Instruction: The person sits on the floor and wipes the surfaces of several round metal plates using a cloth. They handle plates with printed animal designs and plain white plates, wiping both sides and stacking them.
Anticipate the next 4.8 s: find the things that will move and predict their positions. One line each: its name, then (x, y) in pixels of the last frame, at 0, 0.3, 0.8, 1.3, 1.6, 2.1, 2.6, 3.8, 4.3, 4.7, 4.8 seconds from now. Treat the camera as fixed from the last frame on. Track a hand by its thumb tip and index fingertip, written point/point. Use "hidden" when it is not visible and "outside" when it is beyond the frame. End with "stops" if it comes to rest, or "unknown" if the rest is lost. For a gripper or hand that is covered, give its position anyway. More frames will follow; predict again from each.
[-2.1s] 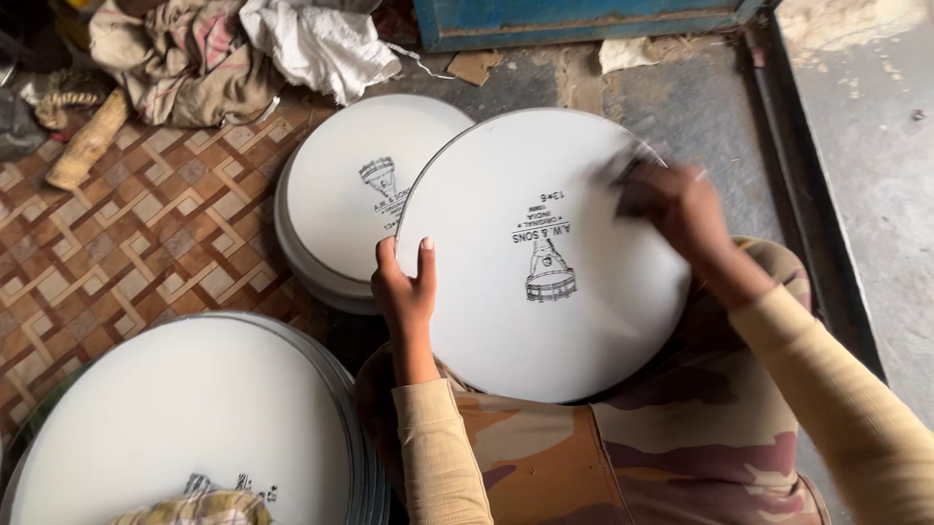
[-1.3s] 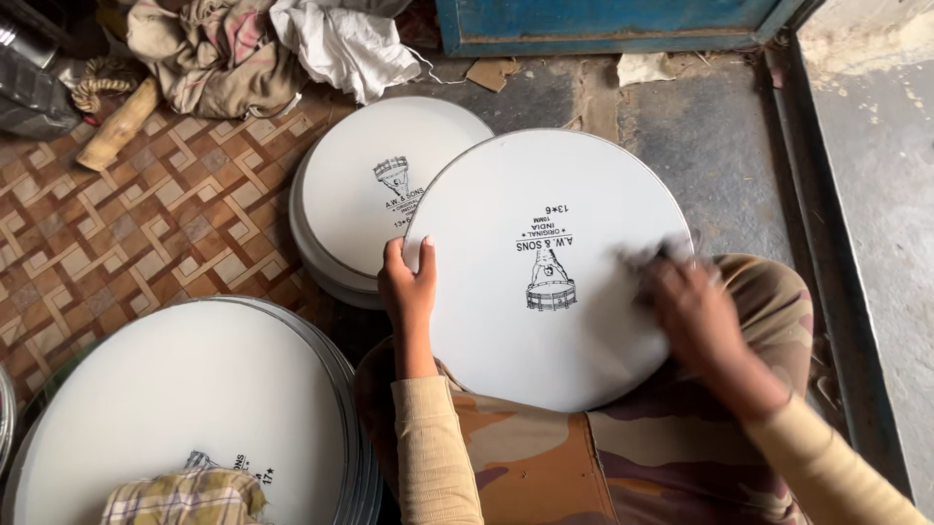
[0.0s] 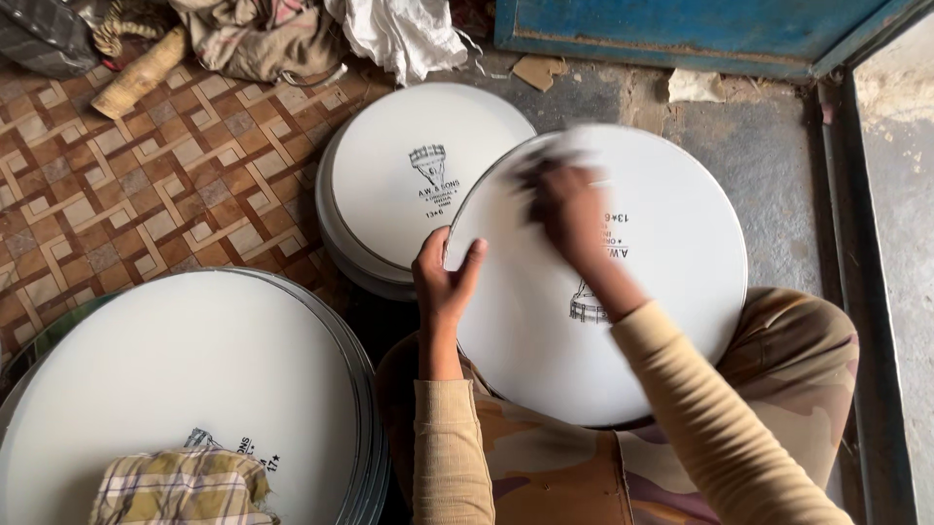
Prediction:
white printed drum head: (595, 274) (593, 274) (590, 280) (445, 194) outside hidden hidden hidden hidden hidden hidden
white printed drum head: (435, 176) (435, 176) (435, 176) (435, 176) (435, 176) (435, 176) (435, 176) (593, 207) (569, 219) (578, 221) (585, 220)
dark grey cloth: (546, 172) (472, 317) (661, 275) (684, 254) (674, 257) (663, 257) (660, 260) (682, 291) (693, 318) (792, 293) (799, 300)
left hand: (475, 242)/(462, 242) (425, 236)/(447, 230) (452, 255)/(451, 258) (324, 289)/(323, 283) (191, 143)/(186, 103) (434, 138)/(398, 103) (496, 245)/(465, 203) (661, 285)/(644, 271) (430, 188)/(415, 208) (460, 185)/(449, 211) (469, 190)/(455, 214)
right hand: (534, 209)/(532, 193) (498, 364)/(473, 345) (670, 313)/(657, 296) (692, 262)/(699, 241) (680, 266)/(687, 246) (668, 270)/(675, 248) (661, 267)/(667, 245) (674, 250)/(662, 255) (705, 275)/(699, 274) (849, 279)/(839, 279) (874, 277)/(852, 281)

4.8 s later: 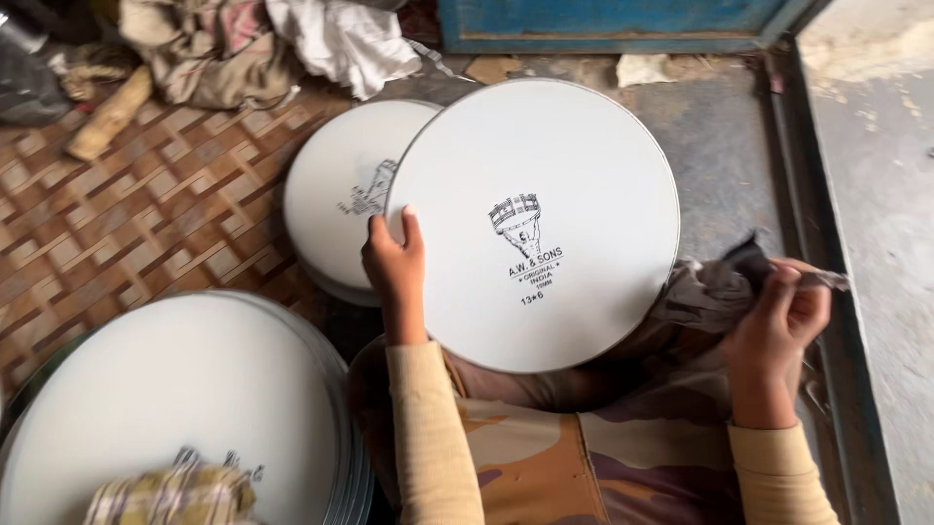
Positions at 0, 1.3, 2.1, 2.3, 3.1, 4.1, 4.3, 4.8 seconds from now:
white printed drum head: (533, 226) (555, 235) (557, 232) (558, 226) (575, 235) (572, 232) (577, 235) (579, 228)
dark grey cloth: (725, 287) (553, 257) (571, 247) (573, 171) (486, 332) (454, 168) (460, 277) (519, 100)
left hand: (407, 212)/(398, 236) (427, 210)/(412, 230) (429, 213)/(414, 227) (423, 209)/(410, 212) (447, 206)/(431, 218) (429, 231)/(433, 207) (436, 217)/(438, 222) (438, 231)/(430, 202)
right hand: (787, 259)/(771, 264) (580, 306)/(538, 279) (580, 254)/(555, 245) (579, 210)/(560, 192) (502, 327)/(486, 310) (463, 196)/(459, 175) (465, 302)/(450, 289) (541, 120)/(533, 98)

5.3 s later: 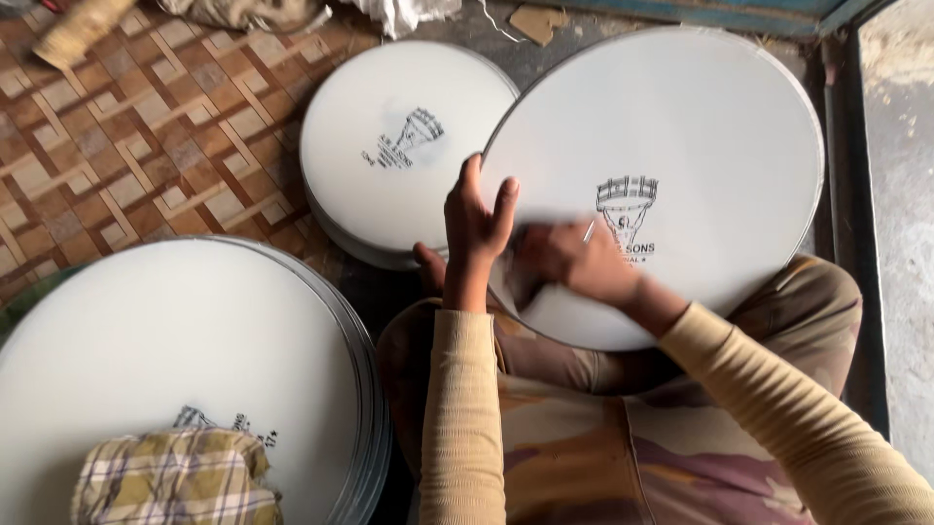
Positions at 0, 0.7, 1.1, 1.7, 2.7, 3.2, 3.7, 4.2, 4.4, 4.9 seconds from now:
white printed drum head: (649, 190) (643, 211) (624, 218) (618, 225) (615, 219) (604, 233) (605, 224) (603, 225) (612, 209) (603, 234)
dark grey cloth: (525, 262) (609, 108) (533, 316) (559, 291) (601, 291) (653, 281) (702, 210) (640, 336) (684, 285) (727, 254)
left hand: (516, 187)/(480, 159) (506, 175)/(491, 170) (505, 175)/(480, 178) (494, 180)/(477, 188) (506, 193)/(478, 188) (501, 199)/(470, 197) (501, 196)/(468, 201) stops
right hand: (553, 260)/(538, 245) (619, 140)/(619, 127) (565, 322)/(543, 314) (589, 292)/(584, 274) (635, 294)/(618, 274) (674, 294)/(661, 273) (711, 233)/(706, 199) (666, 354)/(641, 332) (700, 295)/(677, 273) (744, 284)/(733, 253)

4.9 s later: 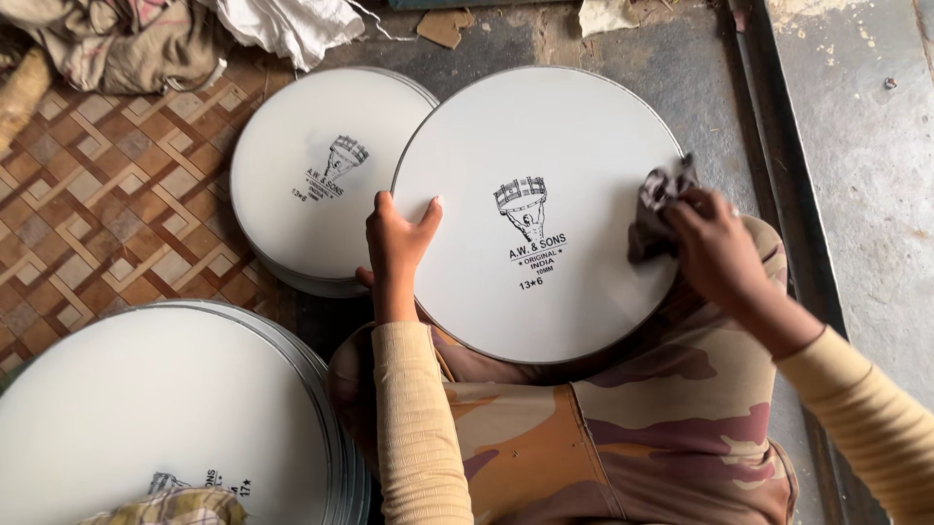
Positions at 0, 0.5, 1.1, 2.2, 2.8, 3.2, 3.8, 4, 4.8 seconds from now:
white printed drum head: (539, 214) (539, 204) (554, 196) (543, 212) (549, 210) (540, 210) (539, 210) (541, 198) outside
dark grey cloth: (660, 209) (644, 124) (426, 138) (517, 314) (477, 312) (450, 210) (564, 258) (546, 301) (578, 207)
left hand: (438, 200)/(402, 208) (443, 198)/(403, 210) (377, 189)/(387, 196) (419, 192)/(399, 213) (427, 192)/(404, 210) (395, 191)/(397, 210) (408, 197)/(402, 199) (414, 214)/(399, 184) (86, 183)/(61, 157)
right hand: (683, 235)/(665, 207) (664, 141)/(656, 113) (444, 157)/(430, 125) (553, 304)/(528, 296) (503, 317)/(472, 314) (462, 250)/(439, 217) (578, 264)/(563, 233) (575, 317)/(545, 300) (605, 224)/(598, 200)

